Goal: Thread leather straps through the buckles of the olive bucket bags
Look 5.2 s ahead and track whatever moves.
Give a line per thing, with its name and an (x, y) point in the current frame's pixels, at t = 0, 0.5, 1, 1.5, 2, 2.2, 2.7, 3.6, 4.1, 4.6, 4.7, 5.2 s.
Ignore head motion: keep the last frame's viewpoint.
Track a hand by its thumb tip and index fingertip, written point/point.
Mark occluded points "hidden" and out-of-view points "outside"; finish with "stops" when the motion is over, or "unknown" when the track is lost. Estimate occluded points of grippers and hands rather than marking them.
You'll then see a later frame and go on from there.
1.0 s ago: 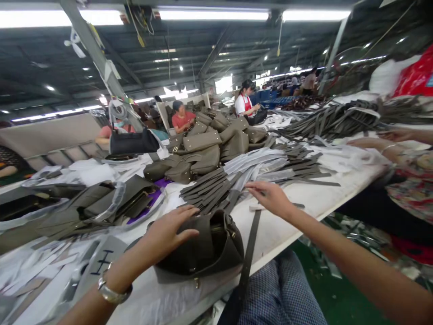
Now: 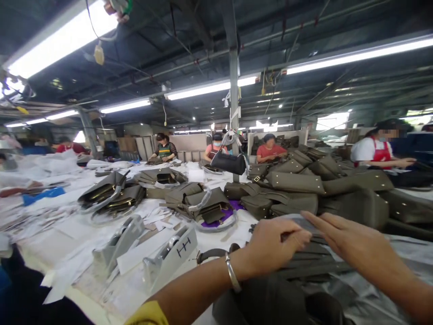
olive strap in a plastic sleeve: (301, 223) (290, 231) (260, 306) (311, 298) (336, 315) (340, 319) (326, 311) (353, 323) outside outside outside (338, 321)
left hand: (308, 236)/(309, 244) (261, 220)/(256, 222) (321, 304)/(306, 303) (287, 300)/(267, 294) (282, 298)/(268, 288) (284, 300)/(268, 290) (272, 295)/(264, 283) outside/(316, 313) (298, 315)/outside (303, 315)/outside (303, 314)/outside (323, 324)/(306, 304)
right hand: (322, 231)/(304, 215) (352, 246)/(330, 229) (327, 282)/(313, 262) outside/(416, 320) outside outside outside unknown

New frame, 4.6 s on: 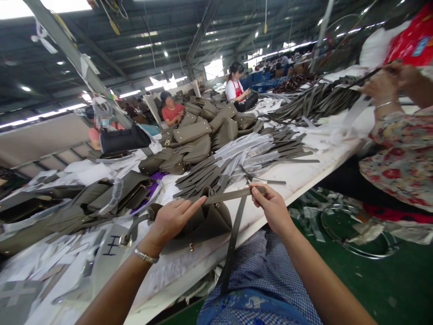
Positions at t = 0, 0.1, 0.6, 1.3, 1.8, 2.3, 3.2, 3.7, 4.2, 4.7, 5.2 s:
olive bucket bag: (198, 224) (198, 224) (198, 224) (198, 224) (198, 224) (198, 224) (195, 228) (194, 229) (196, 231) (199, 236) (199, 230)
olive strap in a plastic sleeve: (210, 200) (211, 200) (207, 196) (197, 180) (203, 204) (171, 232) (156, 237) (149, 236) (159, 243) (164, 242) (164, 243)
left hand: (191, 207)/(204, 198) (192, 206)/(205, 198) (200, 203)/(197, 200) (195, 192)/(202, 184) (210, 198)/(215, 194) (207, 190)/(205, 199) (205, 194)/(198, 199) (202, 198)/(197, 200) (214, 201)/(201, 205) (212, 204)/(204, 209) (214, 201)/(218, 190)
right hand: (254, 190)/(251, 186) (255, 191)/(252, 187) (261, 188)/(261, 185) (247, 172)/(248, 172) (252, 166)/(252, 168) (226, 187)/(223, 180) (208, 203)/(215, 202) (208, 205)/(215, 203) (209, 206)/(214, 206) (207, 208)/(211, 206) (215, 206)/(212, 201)

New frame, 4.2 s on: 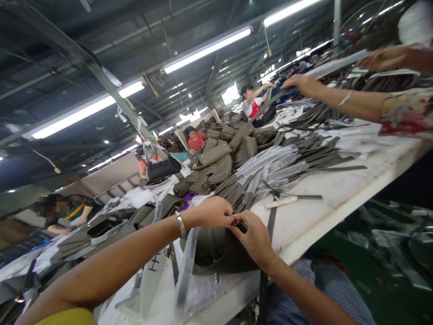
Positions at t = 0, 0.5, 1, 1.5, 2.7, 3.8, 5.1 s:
olive bucket bag: (222, 251) (224, 256) (221, 249) (212, 247) (218, 257) (222, 248) (209, 245)
olive strap in a plastic sleeve: (189, 257) (193, 258) (193, 259) (190, 260) (188, 270) (191, 277) hidden
left hand: (234, 219)/(223, 223) (233, 223)/(226, 227) (234, 219)/(238, 208) (231, 228)/(236, 214) (224, 230)/(228, 224) (231, 225)/(237, 214) (234, 232)/(241, 230)
right hand: (230, 224)/(235, 224) (229, 226)/(233, 225) (237, 225)/(234, 220) (232, 225)/(234, 231) (232, 236)/(229, 221) (238, 232)/(236, 226) unknown

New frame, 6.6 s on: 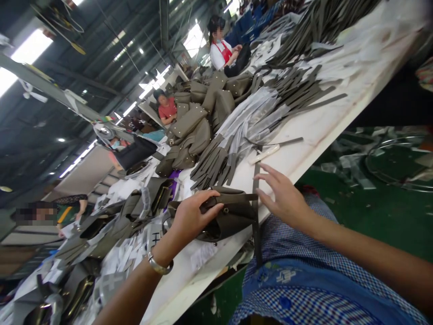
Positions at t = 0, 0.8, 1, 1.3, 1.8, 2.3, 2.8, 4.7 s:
olive bucket bag: (220, 217) (228, 215) (226, 213) (224, 213) (221, 212) (212, 218) (205, 219) (184, 242)
olive strap in a plastic sleeve: (240, 197) (224, 190) (223, 189) (221, 189) (241, 198) (235, 198) (220, 195) (168, 206)
white-handled tool: (265, 153) (265, 153) (265, 153) (265, 153) (260, 157) (263, 158) (246, 195) hidden
left hand: (220, 206)/(219, 197) (225, 198)/(221, 195) (224, 198)/(219, 195) (221, 197)/(219, 193) (218, 199)/(216, 195) (217, 200)/(215, 194) (217, 202)/(216, 196) (153, 245)/(158, 239)
right hand: (258, 193)/(252, 184) (232, 198)/(230, 195) (230, 197)/(231, 195) (228, 196)/(230, 195) (259, 159)/(255, 158) (245, 173)/(246, 171) (229, 205)/(227, 204) (171, 186)/(162, 173)

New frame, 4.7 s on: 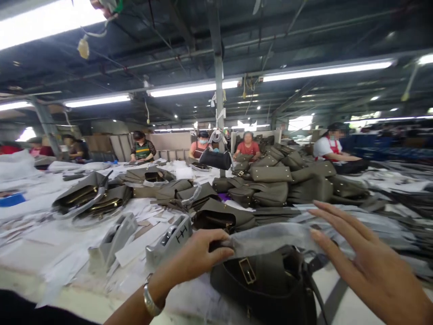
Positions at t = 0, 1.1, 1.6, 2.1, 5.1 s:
olive bucket bag: (267, 289) (255, 271) (259, 260) (263, 250) hidden
olive strap in a plastic sleeve: (271, 239) (349, 266) (340, 262) (333, 259) hidden
olive bucket bag: (223, 218) (225, 216) (233, 203) (244, 184) (244, 184)
left hand: (234, 254)/(234, 252) (228, 207)/(229, 224) (241, 183)/(237, 190) (275, 189)/(279, 198) unknown
right hand: (316, 240)/(306, 219) (284, 262)/(285, 277) unknown

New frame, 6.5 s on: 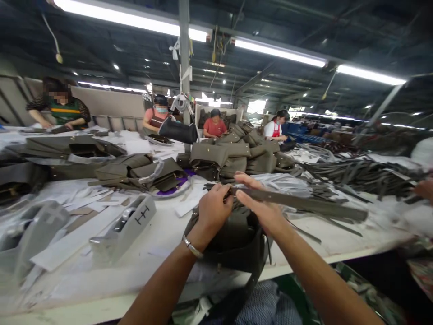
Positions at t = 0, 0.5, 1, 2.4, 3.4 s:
olive strap in a plastic sleeve: (284, 200) (285, 202) (273, 192) (271, 191) (270, 205)
right hand: (242, 189)/(239, 178) (252, 188)/(248, 189) (257, 184)/(255, 184) (242, 187)/(240, 187) (240, 191)/(237, 191)

